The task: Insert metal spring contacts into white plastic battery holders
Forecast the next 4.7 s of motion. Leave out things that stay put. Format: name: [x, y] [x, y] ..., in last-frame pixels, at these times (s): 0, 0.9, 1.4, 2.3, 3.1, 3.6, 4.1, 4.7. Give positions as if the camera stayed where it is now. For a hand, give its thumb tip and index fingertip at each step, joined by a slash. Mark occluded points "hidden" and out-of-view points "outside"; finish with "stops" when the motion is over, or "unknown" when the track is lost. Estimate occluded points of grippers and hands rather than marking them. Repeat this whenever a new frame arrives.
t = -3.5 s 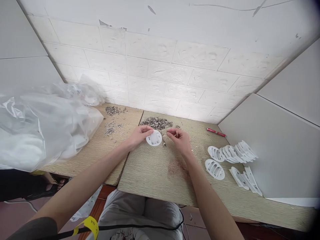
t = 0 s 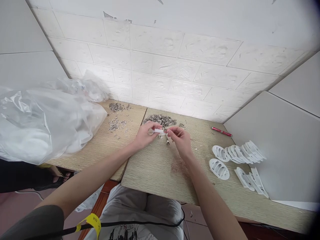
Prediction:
left hand: [161, 132]/[162, 128] [163, 135]/[161, 133] [163, 135]/[161, 135] stops
right hand: [167, 130]/[166, 132] [165, 134]/[163, 134] [165, 132]/[164, 134] [164, 132]/[164, 134] [165, 132]/[163, 136] [164, 135]/[161, 138] [165, 136]/[161, 139] [169, 132]/[167, 134]

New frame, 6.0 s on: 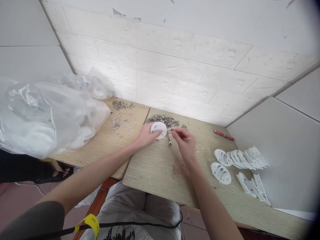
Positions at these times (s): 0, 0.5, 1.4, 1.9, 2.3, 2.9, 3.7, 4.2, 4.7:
white round plastic battery holder: [158, 130] [164, 136] [162, 142] [161, 143] [169, 134] [162, 131] [161, 132] stops
left hand: [163, 131]/[162, 128] [170, 136]/[168, 135] [167, 135]/[166, 137] [164, 139]/[164, 138] [166, 133]/[169, 127] [163, 124]/[166, 127] [166, 131]/[166, 129] [165, 129]/[164, 131] [164, 131]/[164, 133]
right hand: [173, 132]/[172, 131] [171, 133]/[170, 134] [165, 135]/[167, 135] [163, 136]/[166, 137] [173, 131]/[173, 132] [168, 127]/[166, 130] [165, 135]/[163, 134] [166, 135]/[163, 136] [165, 134]/[162, 137]

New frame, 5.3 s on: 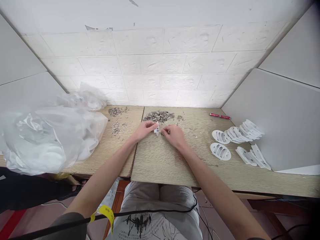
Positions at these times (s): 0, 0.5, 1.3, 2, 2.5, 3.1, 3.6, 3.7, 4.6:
white round plastic battery holder: [157, 129] [157, 129] [156, 129] [157, 130] [157, 130] [158, 130] [160, 126] [160, 127] [150, 124]
left hand: [158, 124]/[158, 128] [159, 125]/[158, 128] [159, 126]/[157, 129] [161, 126]/[157, 129] [161, 126]/[157, 129] [160, 127]/[158, 129] [158, 127]/[159, 117] [159, 128]/[161, 119] [152, 119]/[151, 118]
right hand: [163, 130]/[162, 133] [163, 130]/[162, 135] [163, 131]/[162, 135] [163, 130]/[162, 136] [163, 131]/[162, 136] [165, 130]/[164, 134] [163, 124]/[162, 126] [163, 124]/[164, 126] [159, 133]/[161, 140]

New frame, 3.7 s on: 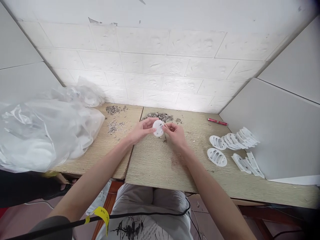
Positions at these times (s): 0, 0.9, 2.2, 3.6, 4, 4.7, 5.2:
white round plastic battery holder: [158, 129] [148, 125] [157, 130] [156, 133] [156, 140] [157, 147] [157, 147]
left hand: [158, 130]/[160, 121] [151, 120]/[150, 119] [159, 131]/[159, 131] [156, 131]/[156, 132] [158, 136]/[158, 136] [159, 144]/[159, 144] [159, 143]/[157, 143]
right hand: [162, 126]/[163, 128] [157, 135]/[158, 142] [162, 129]/[163, 133] [160, 129]/[159, 130] [160, 136]/[164, 139] [162, 145]/[164, 146] [162, 144]/[163, 145]

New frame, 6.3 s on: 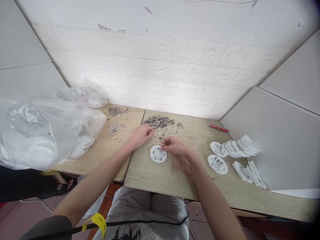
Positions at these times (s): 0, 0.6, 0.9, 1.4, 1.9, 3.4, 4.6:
white round plastic battery holder: [158, 154] [158, 154] [158, 154] [158, 154] [158, 154] [158, 148] [162, 137]
thin wooden stick: [163, 145] [163, 145] [163, 144] [163, 144] [169, 131] [176, 129] [175, 129]
small metal spring contact: hidden hidden hidden [142, 130] [154, 130] [166, 131] [166, 132]
left hand: [154, 131]/[153, 135] [133, 125]/[134, 126] [138, 127]/[137, 130] [139, 129]/[139, 131] [154, 130]/[154, 132] [159, 158]/[164, 142] [160, 141]/[163, 125]
right hand: [161, 150]/[163, 149] [161, 150]/[163, 149] [161, 149]/[162, 149] [159, 149]/[162, 148] [163, 131]/[167, 137] [168, 131]/[169, 131] [165, 132]/[166, 132]

